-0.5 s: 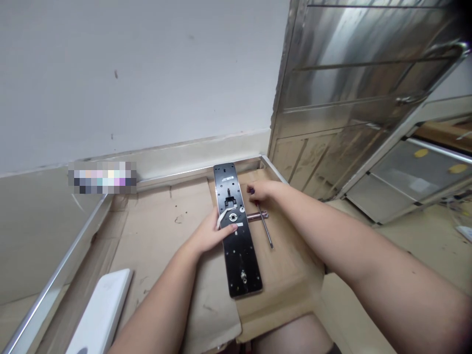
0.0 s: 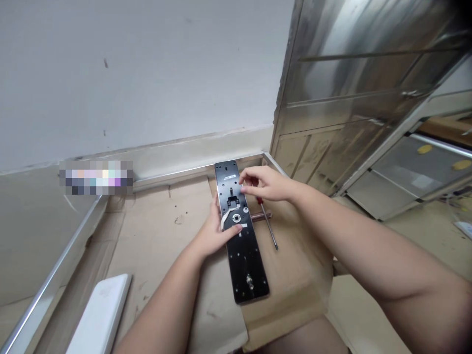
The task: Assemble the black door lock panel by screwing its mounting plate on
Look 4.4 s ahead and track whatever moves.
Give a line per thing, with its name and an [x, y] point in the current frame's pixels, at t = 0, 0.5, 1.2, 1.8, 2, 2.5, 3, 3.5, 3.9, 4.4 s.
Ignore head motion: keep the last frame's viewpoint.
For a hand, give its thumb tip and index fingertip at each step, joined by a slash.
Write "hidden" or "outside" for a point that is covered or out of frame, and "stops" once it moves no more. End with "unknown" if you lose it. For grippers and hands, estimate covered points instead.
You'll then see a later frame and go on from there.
black mounting plate: [240, 229] [240, 229] [240, 229] [239, 222] [236, 222] [218, 228] [182, 235] [162, 241] [200, 238] [205, 241]
white wrapped cable: [224, 217] [224, 217] [224, 217] [226, 222] [225, 230] [202, 221] [212, 169] [251, 156] [291, 196] [255, 212]
left hand: [240, 226]/[221, 192] [240, 226]/[221, 194] [238, 224]/[229, 209] [225, 214]/[223, 200] [225, 212]/[229, 214] [206, 203]/[207, 207] [179, 210]/[184, 199] [167, 213]/[171, 193] [196, 215]/[194, 205] [200, 220]/[193, 214]
right hand: [242, 191]/[242, 186] [237, 214]/[237, 212] [235, 204]/[227, 192] [233, 186]/[230, 184] [232, 187]/[229, 185] [231, 205]/[224, 194] [242, 173]/[246, 179] [249, 170]/[252, 173] [243, 177]/[248, 179] [238, 185]/[237, 182]

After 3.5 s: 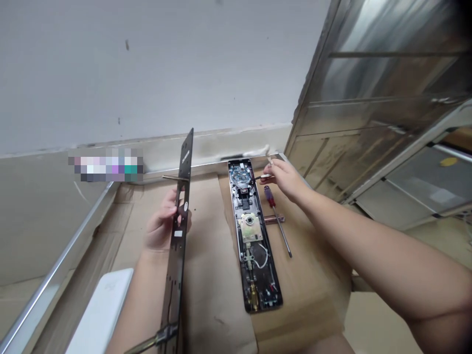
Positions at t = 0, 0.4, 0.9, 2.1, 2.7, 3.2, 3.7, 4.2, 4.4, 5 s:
black mounting plate: [178, 241] [214, 239] [216, 241] stops
white wrapped cable: [268, 154] [312, 201] [268, 215] [265, 207] [256, 232] [196, 224] [209, 214] [215, 207] stops
square brass plate with round hole: [251, 228] [251, 228] [251, 228] [251, 228] [251, 228] [251, 228] [251, 228] [251, 227] [249, 222] [196, 212]
left hand: [181, 209]/[184, 189] [207, 213]/[204, 202] [209, 218]/[201, 211] [242, 212]/[228, 188] [259, 236]/[271, 230] [209, 200]/[211, 198] [198, 217]/[206, 206] [206, 201]/[204, 193] [225, 211]/[224, 200] [193, 209]/[193, 207]
right hand: [265, 170]/[268, 173] [258, 177]/[264, 179] [251, 185]/[250, 181] [257, 170]/[257, 170] [247, 196]/[244, 193] [251, 192]/[250, 193] [253, 212]/[251, 203] [253, 224]/[250, 220] [252, 218]/[247, 213] [250, 223]/[244, 216]

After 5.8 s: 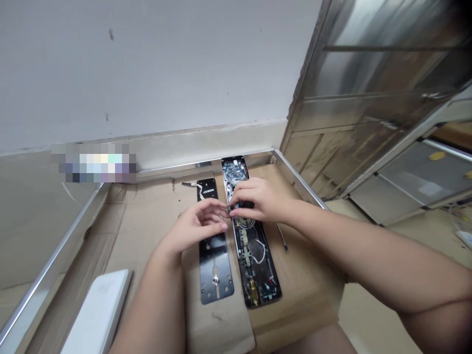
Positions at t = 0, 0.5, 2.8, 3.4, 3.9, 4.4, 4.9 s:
square brass plate with round hole: hidden hidden hidden [207, 202] [230, 216] [226, 214] [245, 199]
small dark metal ring piece: [229, 209] [210, 222] [191, 216] hidden hidden hidden [195, 205]
left hand: [228, 228]/[227, 209] [208, 225]/[212, 218] [195, 221]/[193, 216] [208, 198]/[203, 192] [233, 212]/[220, 201] [221, 204]/[212, 198] [211, 205]/[207, 199]
right hand: [232, 215]/[232, 208] [237, 208]/[232, 207] [241, 185]/[246, 195] [244, 183]/[245, 180] [238, 212]/[225, 206] [233, 213]/[228, 204] [242, 193]/[240, 188]

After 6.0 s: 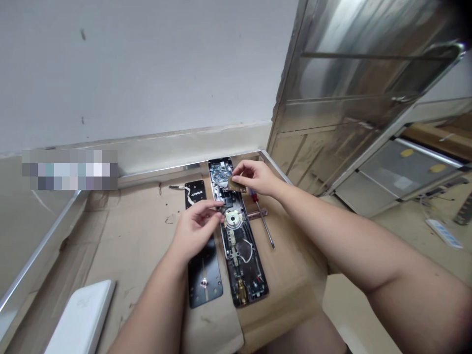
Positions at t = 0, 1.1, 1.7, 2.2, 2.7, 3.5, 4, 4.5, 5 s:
square brass plate with round hole: [237, 185] [241, 186] [249, 198] [238, 222] [236, 222] [238, 224] [239, 226] [238, 226] [234, 227]
left hand: [222, 216]/[224, 205] [232, 222]/[239, 216] [233, 223]/[235, 215] [220, 217]/[217, 201] [219, 216]/[220, 206] [220, 216]/[223, 209] stops
right hand: [233, 180]/[235, 177] [235, 181]/[237, 177] [241, 197]/[239, 191] [234, 218]/[231, 214] [230, 222]/[226, 221] [232, 219]/[230, 219] [232, 223]/[231, 222] [237, 222]/[239, 225] [240, 221]/[242, 224]

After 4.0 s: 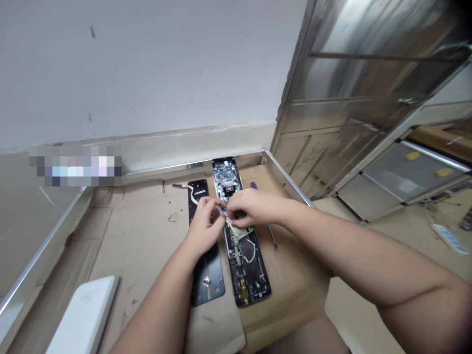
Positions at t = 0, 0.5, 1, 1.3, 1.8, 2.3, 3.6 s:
left hand: [223, 216]/[227, 208] [223, 216]/[226, 208] [223, 216]/[226, 209] [223, 215]/[227, 208] [223, 216]/[227, 208] [223, 216]/[227, 208] [230, 225]/[229, 208]
right hand: [235, 223]/[234, 222] [240, 222]/[242, 224] [243, 220]/[246, 224] [244, 220]/[246, 223] [244, 220]/[246, 224] [241, 221]/[246, 222] [242, 227]/[240, 223]

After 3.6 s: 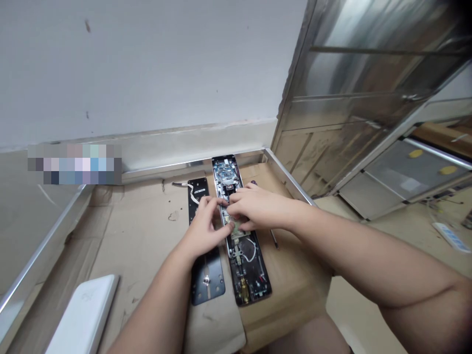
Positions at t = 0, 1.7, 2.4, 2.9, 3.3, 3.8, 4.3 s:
white wrapped cable: [193, 197] [193, 197] [199, 205] [202, 183] [214, 186] [224, 193] [228, 200]
left hand: [230, 224]/[229, 206] [189, 204]/[188, 198] [201, 209]/[198, 215] [191, 203]/[195, 208] [200, 204]/[204, 207] [211, 208]/[214, 205] [218, 212]/[222, 212]
right hand: [242, 226]/[240, 221] [244, 214]/[238, 213] [237, 210]/[238, 211] [241, 177]/[232, 152] [244, 170]/[236, 168] [251, 170]/[243, 172] [247, 169]/[240, 171]

